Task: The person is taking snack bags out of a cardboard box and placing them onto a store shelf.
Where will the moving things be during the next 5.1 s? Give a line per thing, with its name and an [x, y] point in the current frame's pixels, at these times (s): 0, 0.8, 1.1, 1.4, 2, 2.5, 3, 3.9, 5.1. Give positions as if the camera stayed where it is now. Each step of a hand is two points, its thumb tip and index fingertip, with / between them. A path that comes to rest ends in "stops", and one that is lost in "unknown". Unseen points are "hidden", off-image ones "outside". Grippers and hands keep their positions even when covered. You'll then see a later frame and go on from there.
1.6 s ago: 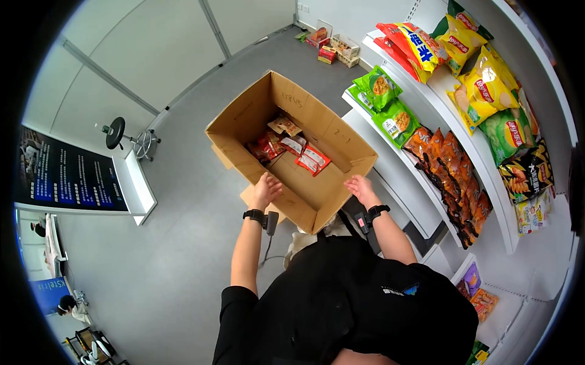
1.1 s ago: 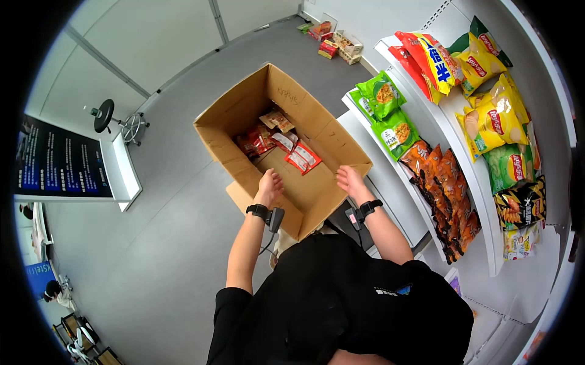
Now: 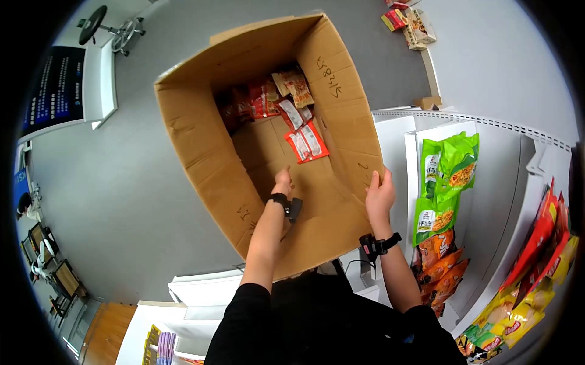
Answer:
orange-red snack bag: [306, 142] [306, 141] [307, 144] [304, 156] [304, 180] [302, 222] [297, 262] [347, 270] [452, 229]
left hand: [288, 165]/[290, 170] [303, 151]/[305, 154] [301, 152]/[303, 155] [301, 151]/[304, 150] [292, 173]/[300, 174] [275, 214]/[289, 214] [265, 257]/[277, 243] [322, 281]/[325, 272] [324, 264]/[327, 252]
right hand: [377, 174]/[380, 168] [374, 172]/[378, 167] [374, 172]/[378, 168] [376, 174]/[380, 169] [371, 181]/[385, 169] [316, 239]/[321, 225] [324, 276]/[325, 267] [366, 295]/[362, 276] [448, 251]/[442, 242]

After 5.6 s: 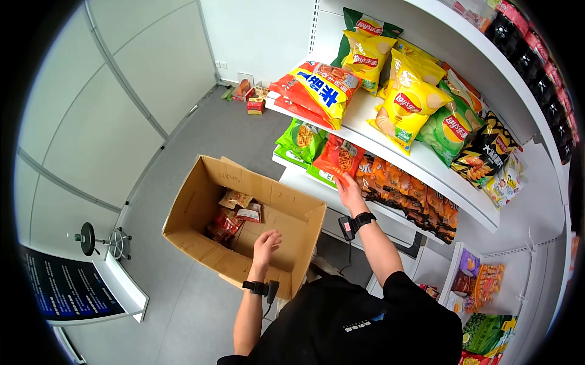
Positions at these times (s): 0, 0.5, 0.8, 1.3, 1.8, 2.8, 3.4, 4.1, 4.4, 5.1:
dark red snack bag with white label: [250, 213] [250, 213] [250, 213] [250, 213] [250, 213] [250, 213] [250, 213] [247, 213] [250, 212] [257, 223]
left hand: [275, 235]/[277, 232] [269, 239]/[272, 238] [262, 247]/[266, 245] [248, 258]/[252, 257] [249, 250]/[255, 248] [250, 234]/[256, 235] [253, 224]/[257, 226] [241, 210]/[242, 213] [242, 208]/[243, 209] [251, 220]/[250, 221]
right hand: [345, 173]/[345, 171] [344, 183]/[340, 182] [331, 196]/[325, 200] [320, 207]/[317, 209] [303, 193]/[305, 192] [253, 181]/[255, 178] stops

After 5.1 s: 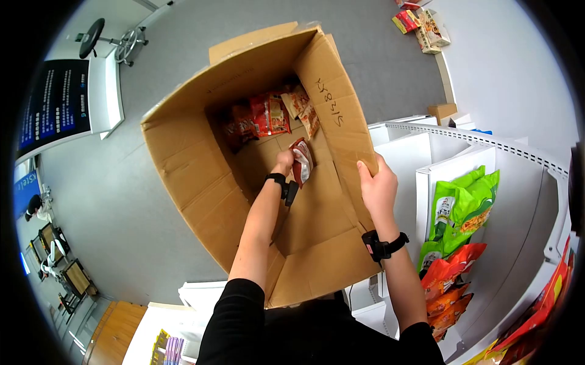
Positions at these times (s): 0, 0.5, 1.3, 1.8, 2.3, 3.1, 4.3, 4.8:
dark red snack bag with white label: [301, 162] [298, 176] [275, 245] [275, 251] [289, 301] [329, 328] [460, 273] [459, 260]
left hand: [297, 154]/[295, 155] [294, 169]/[296, 174] [260, 256]/[271, 257] [257, 303]/[273, 295] outside/[298, 355] [304, 359]/[309, 338] [295, 345]/[302, 316] [291, 343]/[301, 316]
right hand: [364, 165]/[369, 154] [368, 167]/[375, 155] [361, 191]/[387, 174] [275, 291]/[328, 257] [296, 304]/[313, 298] [331, 363]/[331, 341] [453, 296]/[457, 291] [456, 285]/[455, 276]

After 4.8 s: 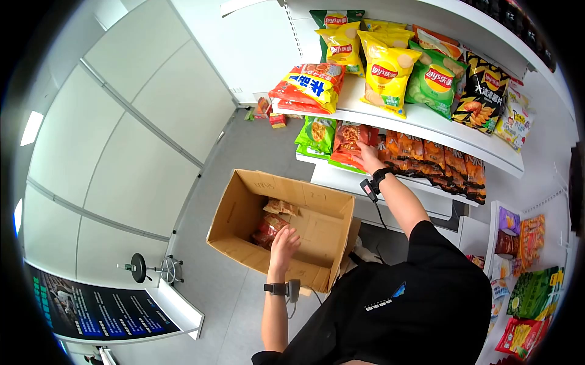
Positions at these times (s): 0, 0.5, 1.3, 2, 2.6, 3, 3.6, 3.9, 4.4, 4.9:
left hand: [285, 232]/[289, 226] [285, 231]/[290, 225] [285, 233]/[288, 228] [288, 233]/[292, 228] [294, 235]/[298, 231] [292, 242]/[298, 239] [285, 241]/[291, 240] [283, 238]/[289, 239] [280, 234]/[286, 235] [286, 233]/[291, 234]
right hand: [357, 141]/[359, 142] [357, 145]/[359, 147] [361, 137]/[361, 134] [362, 140]/[362, 143] [370, 157]/[367, 166] [365, 174]/[362, 182] [333, 175]/[335, 181] [307, 172]/[312, 172] [285, 176]/[291, 168] [287, 186]/[289, 183]

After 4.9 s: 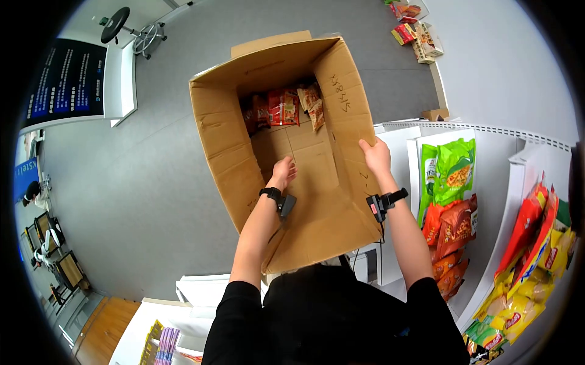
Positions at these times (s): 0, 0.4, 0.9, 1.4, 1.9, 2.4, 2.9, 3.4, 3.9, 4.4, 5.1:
red and yellow snack bag with blue lettering: [283, 106] [283, 106] [283, 106] [283, 106] [284, 106] [284, 105] [287, 107] [300, 133] [303, 166] [341, 218] [329, 272]
left hand: [291, 156]/[293, 160] [294, 139]/[295, 146] [296, 118]/[297, 121] [290, 115]/[293, 117] [292, 113]/[296, 117] [289, 110]/[293, 111] [284, 113]/[289, 112] [290, 141]/[295, 143] [284, 180]/[294, 181] [312, 230]/[323, 232] [307, 285]/[318, 286]
right hand: [363, 141]/[366, 138] [361, 140]/[366, 137] [360, 139]/[365, 137] [362, 141]/[368, 138] [361, 140]/[367, 137] [362, 141]/[367, 136] [364, 141]/[369, 136] [366, 142]/[373, 137] [367, 164]/[376, 157] [357, 236]/[379, 211] [340, 278]/[350, 267]

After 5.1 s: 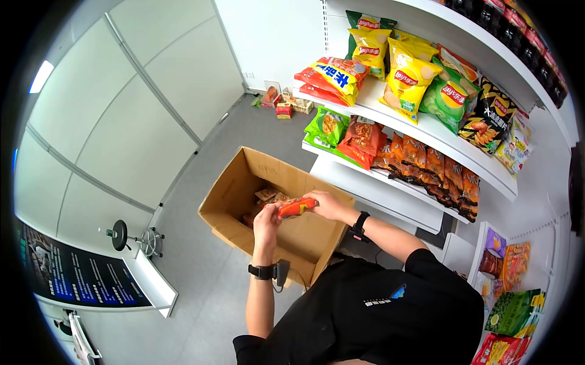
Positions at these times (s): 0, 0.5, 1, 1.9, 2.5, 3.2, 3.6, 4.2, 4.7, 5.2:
red and yellow snack bag with blue lettering: [294, 207] [296, 208] [285, 111] [333, 59] [340, 63] stops
left hand: [271, 206]/[280, 205] [268, 208]/[266, 199] [259, 207]/[257, 201] [257, 215]/[258, 209] [260, 209]/[262, 204] [261, 209]/[264, 205] [267, 210]/[270, 207] [269, 217]/[272, 214] [265, 223]/[269, 220] [267, 224]/[271, 223]
right hand: [310, 209]/[305, 198] [315, 209]/[314, 198] [316, 129]/[322, 126] [342, 61]/[346, 65] [348, 67]/[348, 69] [361, 71]/[353, 82] [374, 108]/[363, 117] [359, 150]/[350, 158] [349, 160]/[342, 166] [328, 160]/[328, 167]

